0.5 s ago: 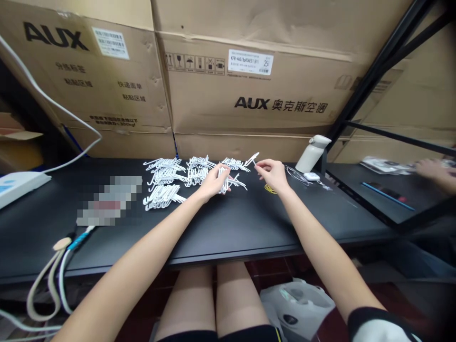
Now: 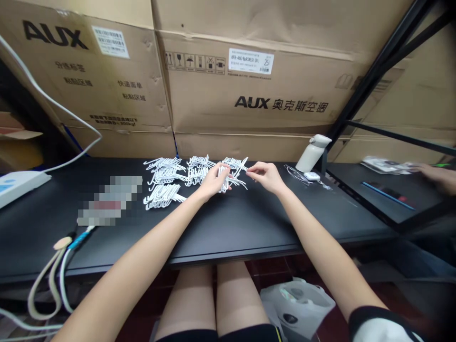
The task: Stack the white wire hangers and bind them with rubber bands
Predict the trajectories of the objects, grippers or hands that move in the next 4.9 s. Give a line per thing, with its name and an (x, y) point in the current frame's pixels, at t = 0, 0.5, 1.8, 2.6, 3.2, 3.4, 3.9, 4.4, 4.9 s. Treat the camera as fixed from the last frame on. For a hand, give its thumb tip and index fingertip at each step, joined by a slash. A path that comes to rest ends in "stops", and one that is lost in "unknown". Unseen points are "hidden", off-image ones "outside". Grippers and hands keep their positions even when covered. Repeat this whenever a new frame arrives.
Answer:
stack of white wire hangers: (224, 180) (222, 177) (226, 180) (227, 179) (220, 178) (215, 177) (219, 177) (223, 181) (224, 182)
white wire hanger: (241, 167) (237, 171) (236, 179) hidden hidden hidden hidden hidden hidden
white wire hanger: hidden hidden hidden hidden hidden (236, 179) (248, 165) (238, 169) (235, 178)
right hand: (247, 173)/(247, 173) (244, 174)/(244, 175) (241, 181)/(238, 182) (233, 185)/(231, 180) (242, 169)/(240, 173) (243, 177)/(244, 178) (251, 171)/(251, 173) (243, 175)/(244, 175) (241, 181)/(240, 182)

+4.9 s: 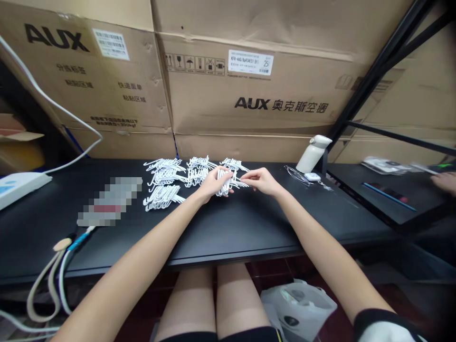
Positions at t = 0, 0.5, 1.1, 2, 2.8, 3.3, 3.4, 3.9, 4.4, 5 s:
stack of white wire hangers: (224, 183) (228, 186) (211, 173) (224, 183) (226, 186) (226, 182) (224, 180) (226, 185) stops
white wire hanger: hidden hidden (229, 180) (246, 165) (237, 181) (236, 183) (236, 182) hidden hidden hidden
left hand: (235, 173)/(231, 173) (239, 178)/(234, 176) (211, 160)/(213, 163) (237, 177)/(230, 172) (237, 176)/(231, 174) (237, 174)/(231, 172) (236, 174)/(230, 171) (235, 177)/(231, 174) (238, 183)/(235, 178) (238, 180)/(234, 177)
right hand: (241, 182)/(240, 183) (237, 186)/(235, 188) (237, 184)/(237, 184) (249, 173)/(249, 175) (244, 188)/(243, 190) (246, 186)/(240, 188) (243, 184)/(238, 187) (236, 186)/(234, 189) (236, 188)/(235, 190) (234, 190)/(231, 191)

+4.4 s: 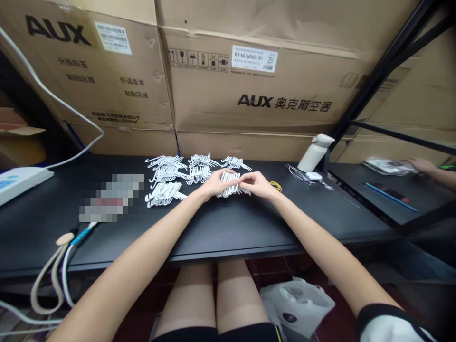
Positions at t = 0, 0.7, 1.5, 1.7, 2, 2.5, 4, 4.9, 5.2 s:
stack of white wire hangers: (229, 184) (229, 184) (230, 185) (230, 185) (228, 184) (229, 183) (227, 186) (212, 171) (213, 172)
left hand: (240, 180)/(237, 176) (239, 178)/(236, 175) (242, 183)/(237, 176) (241, 181)/(238, 176) (238, 178)/(236, 175) (240, 177)/(236, 172) (237, 172)/(237, 180) (213, 154)/(216, 157) (216, 158)/(218, 160)
right hand: (237, 185)/(236, 188) (236, 188)/(233, 189) (237, 187)/(238, 191) (238, 186)/(237, 190) (233, 194)/(232, 187) (234, 190)/(234, 191) (236, 188)/(241, 195) (232, 187)/(232, 178) (235, 190)/(233, 185)

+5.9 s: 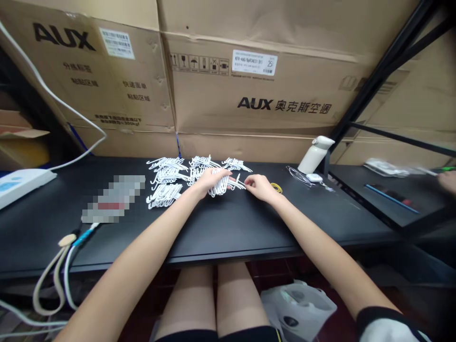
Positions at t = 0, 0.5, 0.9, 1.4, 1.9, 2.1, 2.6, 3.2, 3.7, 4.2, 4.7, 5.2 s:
right hand: (247, 186)/(244, 187) (243, 181)/(244, 183) (244, 183)/(243, 186) (243, 183)/(241, 185) (244, 183)/(241, 185) (245, 183)/(241, 185) (243, 184)/(239, 185) (244, 185)/(242, 186) (243, 186)/(241, 187) (244, 183)/(238, 183) (241, 185)/(237, 184) (237, 187)/(235, 187)

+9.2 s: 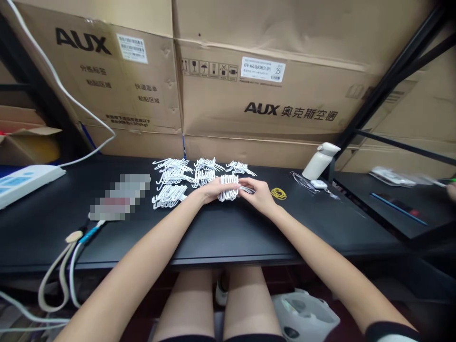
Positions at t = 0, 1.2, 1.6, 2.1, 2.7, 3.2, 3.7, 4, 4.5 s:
yellow rubber band: hidden hidden hidden (278, 192) (279, 191) (262, 176) (256, 182) stops
right hand: (238, 190)/(236, 184) (237, 190)/(236, 186) (261, 173)/(263, 175) (280, 193)/(279, 192) (279, 191)/(280, 192) (265, 174)/(266, 170) (254, 182)/(255, 180) (251, 187)/(253, 183) (252, 186)/(254, 183)

